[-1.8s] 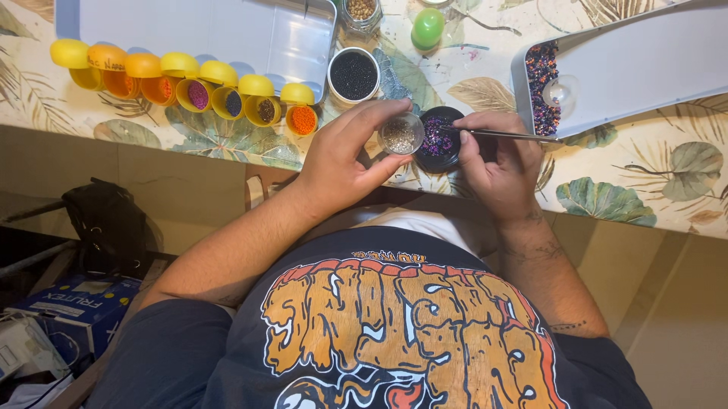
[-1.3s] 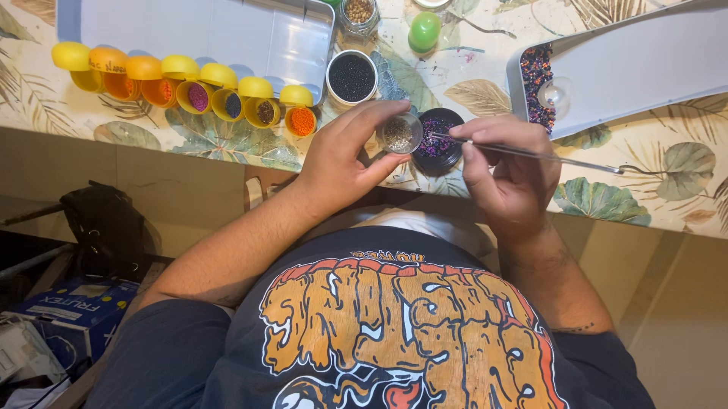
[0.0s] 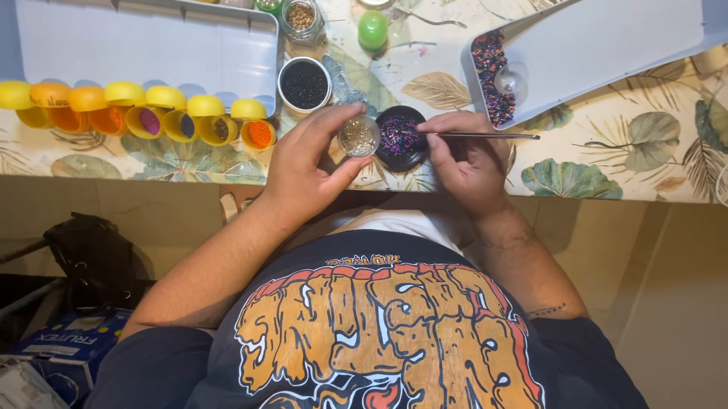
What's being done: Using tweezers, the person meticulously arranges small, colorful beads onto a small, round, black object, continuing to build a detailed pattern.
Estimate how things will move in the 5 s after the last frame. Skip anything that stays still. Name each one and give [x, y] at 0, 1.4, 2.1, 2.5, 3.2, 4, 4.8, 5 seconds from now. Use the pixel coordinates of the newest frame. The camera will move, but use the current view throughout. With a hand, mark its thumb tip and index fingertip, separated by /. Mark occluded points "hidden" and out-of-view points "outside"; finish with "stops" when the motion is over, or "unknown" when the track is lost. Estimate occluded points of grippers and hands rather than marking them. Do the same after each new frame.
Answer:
small clear cup of gold beads: [358, 136] [368, 147] [380, 139] [369, 131] stops
left hand: [370, 155]/[360, 107] [376, 169]/[375, 121] [388, 159]/[389, 108] [378, 150]/[371, 101] stops

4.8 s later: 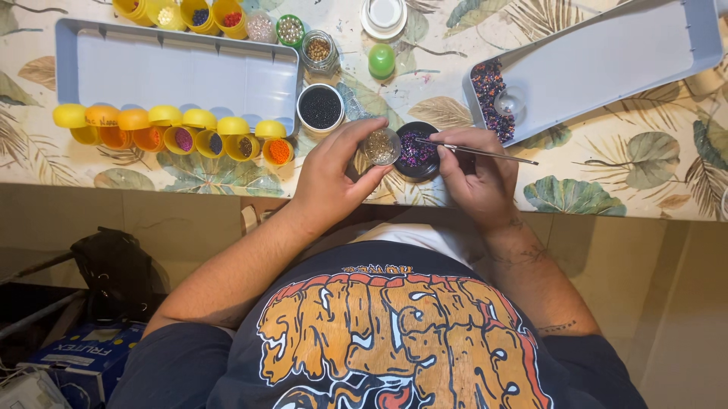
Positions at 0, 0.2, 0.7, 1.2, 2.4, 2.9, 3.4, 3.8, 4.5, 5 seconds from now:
metal tweezers: [478, 151] [477, 156] [464, 157] [484, 151] [471, 152] [468, 153] [469, 152] [468, 152] [485, 154] [485, 155]
right hand: [439, 145]/[444, 142] [429, 146]/[436, 143] [421, 152]/[427, 147] [451, 143]/[455, 142] [438, 146]/[443, 141] [436, 147]/[441, 141] [437, 146]/[442, 140] [437, 145]/[442, 140] [441, 149]/[448, 145] [443, 150]/[452, 144]

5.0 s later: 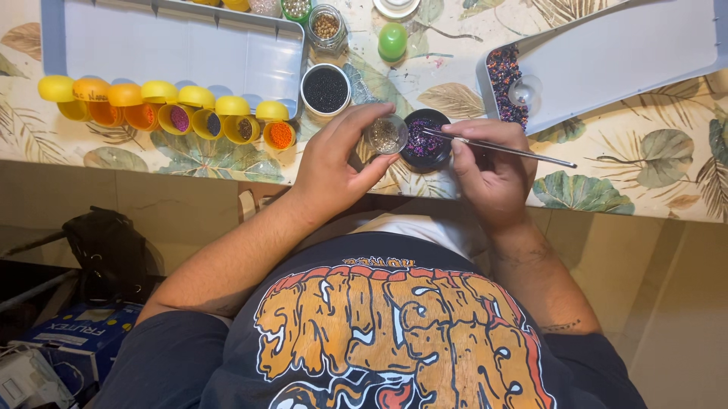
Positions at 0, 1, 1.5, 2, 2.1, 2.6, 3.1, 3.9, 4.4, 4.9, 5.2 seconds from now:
metal tweezers: [498, 147] [487, 139] [489, 140] [489, 140] [484, 143] [484, 141] [493, 138] [486, 139] [483, 139] [503, 161] [486, 153]
right hand: [454, 140]/[464, 134] [455, 133]/[456, 128] [456, 132]/[458, 128] [456, 136]/[456, 132] [452, 139]/[452, 135] [446, 141]/[450, 130] [452, 132]/[455, 131] [446, 132]/[451, 130] [446, 132]/[451, 132] [443, 146]/[454, 142] [437, 146]/[448, 138]

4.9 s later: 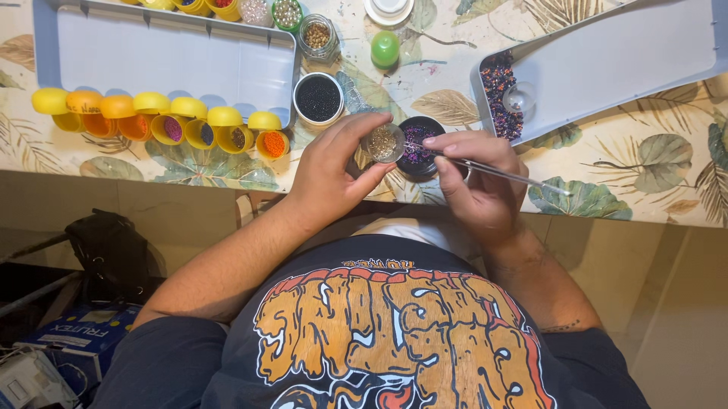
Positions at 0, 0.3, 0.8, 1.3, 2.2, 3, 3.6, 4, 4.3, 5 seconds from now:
metal tweezers: [495, 172] [478, 164] [493, 149] [483, 149] [482, 151] [502, 154] [500, 152] [488, 153] [481, 153] [498, 156]
right hand: [436, 157]/[446, 152] [429, 156]/[440, 148] [450, 145]/[455, 145] [442, 145]/[448, 143] [443, 147]/[448, 146] [448, 147]/[459, 145] [448, 147]/[459, 143] [448, 145]/[453, 142] [438, 148]/[444, 144] [446, 148]/[457, 146]

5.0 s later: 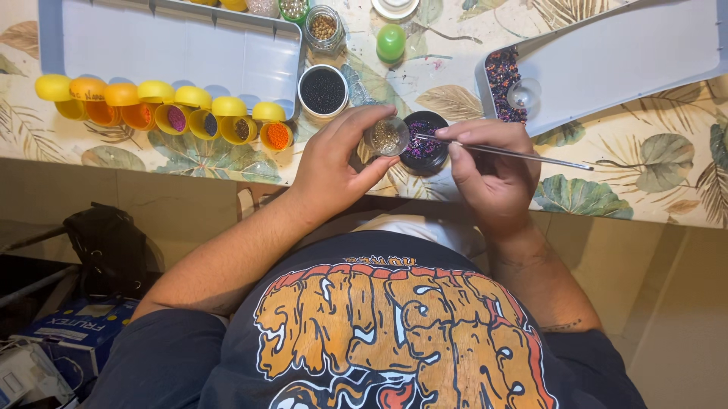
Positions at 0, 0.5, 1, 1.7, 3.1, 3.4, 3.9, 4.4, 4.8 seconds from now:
metal tweezers: [503, 151] [494, 151] [488, 149] [484, 147] [487, 143] [486, 144] [501, 149] [492, 153] [493, 149]

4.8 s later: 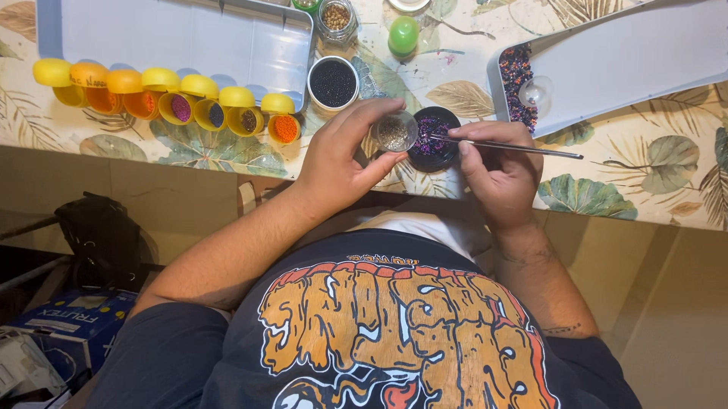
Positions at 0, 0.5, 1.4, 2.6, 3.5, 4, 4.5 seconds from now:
metal tweezers: [505, 147] [500, 146] [519, 148] [492, 148] [494, 151] [491, 153] [515, 152]
right hand: [464, 140]/[473, 138] [459, 139]/[463, 138] [469, 138]/[479, 138] [449, 144]/[458, 143] [453, 143]/[459, 143] [451, 144]/[457, 145] [466, 140]/[475, 140]

